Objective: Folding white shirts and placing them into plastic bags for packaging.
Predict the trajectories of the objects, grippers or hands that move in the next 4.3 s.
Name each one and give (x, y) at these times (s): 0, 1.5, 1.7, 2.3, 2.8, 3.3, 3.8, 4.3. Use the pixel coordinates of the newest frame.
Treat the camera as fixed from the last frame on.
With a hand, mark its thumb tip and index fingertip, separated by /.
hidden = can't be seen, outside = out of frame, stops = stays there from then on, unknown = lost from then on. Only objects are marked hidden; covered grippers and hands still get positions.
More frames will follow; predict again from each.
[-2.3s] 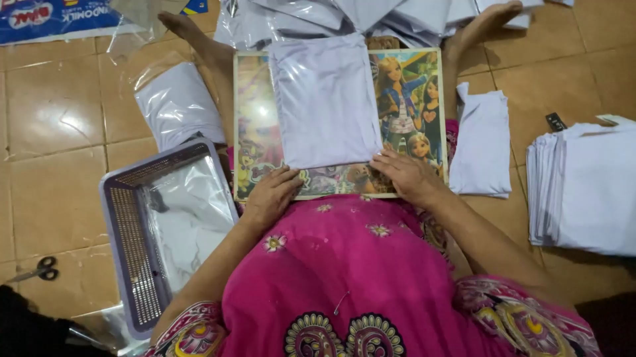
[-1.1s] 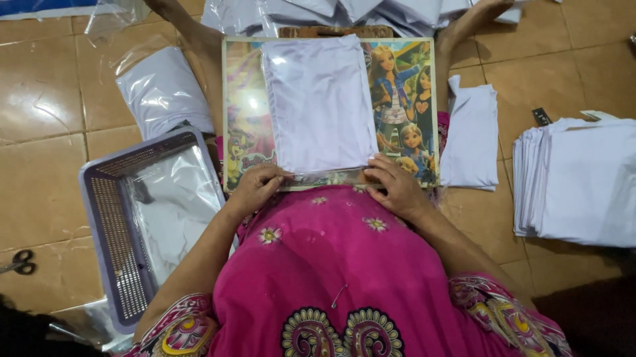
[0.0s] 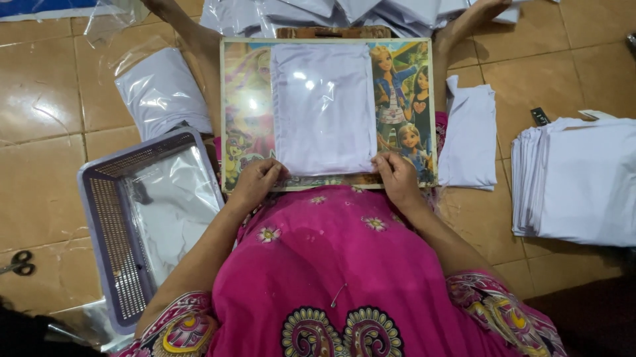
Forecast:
white shirt packed in clear plastic: (324, 110) (334, 112) (333, 106) (315, 121) (344, 58) outside stops
clear plastic bag: hidden hidden hidden hidden (180, 207) (180, 204) (177, 209) (227, 173)
left hand: (281, 166)/(289, 172) (301, 180)/(297, 145) (291, 157)/(297, 149) (305, 180)/(308, 188) (197, 212)/(199, 214) (216, 248)/(202, 237) (182, 236)/(188, 242) (217, 155)/(217, 156)
right hand: (379, 157)/(373, 160) (353, 150)/(357, 153) (342, 154)/(334, 159) (349, 144)/(348, 138) (349, 56)/(346, 45) (427, 70)/(427, 59) (504, 159)/(500, 165) (487, 164)/(490, 165)

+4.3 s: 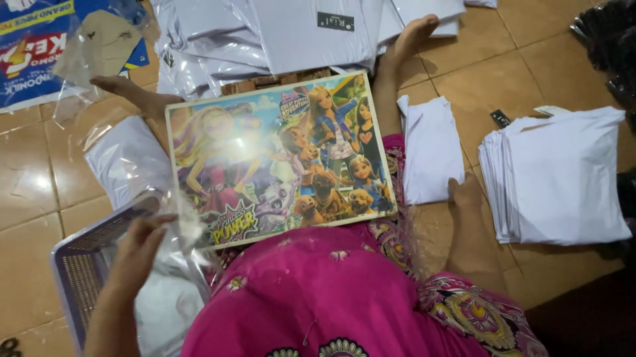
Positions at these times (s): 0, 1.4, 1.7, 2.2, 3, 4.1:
folded white shirt: (432, 149) (455, 128) (332, 123) (268, 166) (265, 180) (273, 167)
clear plastic bag: (179, 243) (278, 155) (269, 174) (247, 163) stops
left hand: (164, 229)/(166, 229) (280, 190)/(274, 165) (267, 181)/(272, 164) (259, 193)/(253, 175) (255, 196)/(250, 176) (256, 198)/(250, 175)
right hand: (452, 180)/(457, 179) (524, 138)/(527, 125) (402, 128)/(406, 108) (327, 159)/(329, 131) (229, 110)/(231, 105) (448, 150)/(460, 134)

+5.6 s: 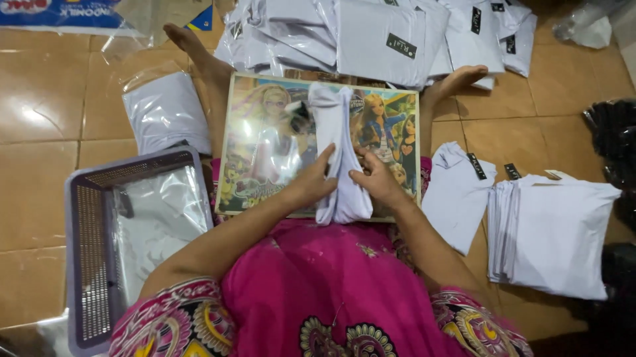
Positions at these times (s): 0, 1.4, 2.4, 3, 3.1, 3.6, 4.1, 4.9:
folded white shirt: (338, 154) (357, 157) (402, 154) (405, 187) (402, 186) (370, 198) (361, 190) (346, 172)
clear plastic bag: (283, 149) (283, 149) (295, 163) (305, 152) (303, 149) (261, 126) (301, 113) (321, 116)
left hand: (338, 181)/(333, 145) (334, 143)/(330, 120) (301, 188)/(304, 182) (313, 179)/(313, 168) (312, 174)/(310, 170) (302, 144)/(303, 143) (316, 148)/(314, 149) (294, 154)/(299, 160)
right hand: (350, 173)/(356, 148) (381, 168)/(374, 151) (414, 166)/(412, 150) (423, 195)/(416, 177) (420, 193)/(411, 173) (381, 198)/(370, 182) (367, 188)/(358, 174) (359, 176)/(356, 168)

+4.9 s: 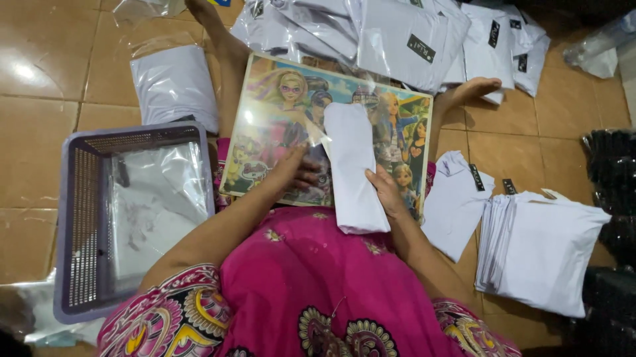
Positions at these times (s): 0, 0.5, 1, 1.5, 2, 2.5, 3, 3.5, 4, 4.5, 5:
folded white shirt: (355, 167) (340, 144) (333, 148) (331, 145) (329, 146) (332, 147) (336, 148) (329, 149) (331, 150) (332, 111) (331, 120)
clear plastic bag: (333, 109) (328, 116) (331, 123) (327, 124) (327, 123) (332, 125) (337, 131) (332, 137) (333, 143) (334, 114) (333, 124)
left hand: (306, 141)/(309, 149) (302, 156)/(306, 160) (297, 148)/(300, 157) (296, 156)/(299, 154) (298, 156)/(302, 153) (305, 153)/(301, 155) (302, 153)/(302, 151) (296, 156)/(291, 153) (292, 160)/(292, 164) (289, 142)/(287, 146) (300, 184)/(298, 189)
right hand: (367, 171)/(365, 164) (354, 147)/(354, 137) (374, 155)/(372, 152) (335, 158)/(327, 147) (296, 117)/(295, 91) (299, 128)/(304, 102) (380, 149)/(385, 138) (380, 154)/(378, 156) (368, 165)/(366, 169) (373, 149)/(367, 149) (362, 178)/(357, 181)

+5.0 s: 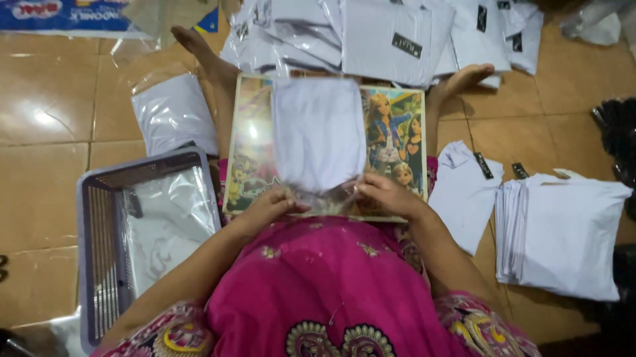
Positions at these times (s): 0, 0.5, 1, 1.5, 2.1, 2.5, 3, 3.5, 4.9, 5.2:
folded white shirt: (318, 134) (322, 150) (298, 110) (303, 108) (306, 107) (305, 107) (303, 106) (300, 106) (313, 132) (315, 132)
clear plastic bag: (318, 139) (322, 146) (301, 117) (307, 114) (309, 112) (308, 111) (306, 112) (303, 111) (312, 136) (315, 134)
left hand: (296, 200)/(295, 205) (231, 125)/(234, 130) (285, 210)/(282, 197) (296, 191)/(306, 177) (297, 190)/(308, 178) (296, 190)/(308, 178) (296, 190)/(308, 177) (294, 193)/(307, 180) (274, 201)/(279, 196) (274, 192)/(279, 190)
right hand: (357, 186)/(352, 190) (416, 103)/(412, 113) (384, 149)/(377, 147) (321, 190)/(318, 187) (316, 193)/(318, 187) (318, 192)/(320, 186) (316, 192)/(319, 186) (317, 193)/(319, 188) (367, 209)/(354, 194) (359, 208)/(358, 193)

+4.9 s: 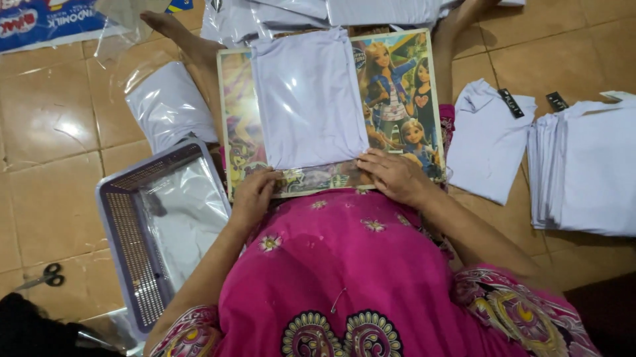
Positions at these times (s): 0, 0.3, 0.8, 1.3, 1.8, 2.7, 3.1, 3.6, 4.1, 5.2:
folded white shirt: (309, 99) (311, 98) (311, 108) (312, 107) (376, 54) outside stops
clear plastic bag: (309, 103) (311, 100) (311, 108) (312, 107) (376, 54) outside stops
folded white shirt: (489, 141) (489, 141) (489, 141) (489, 141) (489, 141) (489, 141) (489, 141) (488, 138) (487, 134) (515, 85)
left hand: (274, 181)/(279, 175) (272, 173)/(277, 169) (280, 168)/(272, 167) (268, 165)/(269, 159) (194, 209)/(187, 191) (202, 258)/(203, 263) (211, 263)/(215, 256) (231, 255)/(221, 243) (210, 250)/(211, 254) (226, 241)/(224, 242)
right hand: (372, 176)/(356, 163) (363, 177)/(359, 161) (361, 156)/(364, 145) (359, 129)/(362, 120) (407, 61)/(410, 71) (509, 163)/(509, 159) (499, 186)/(505, 192) (497, 173)/(508, 178) (504, 159)/(516, 172) (533, 100)/(535, 99)

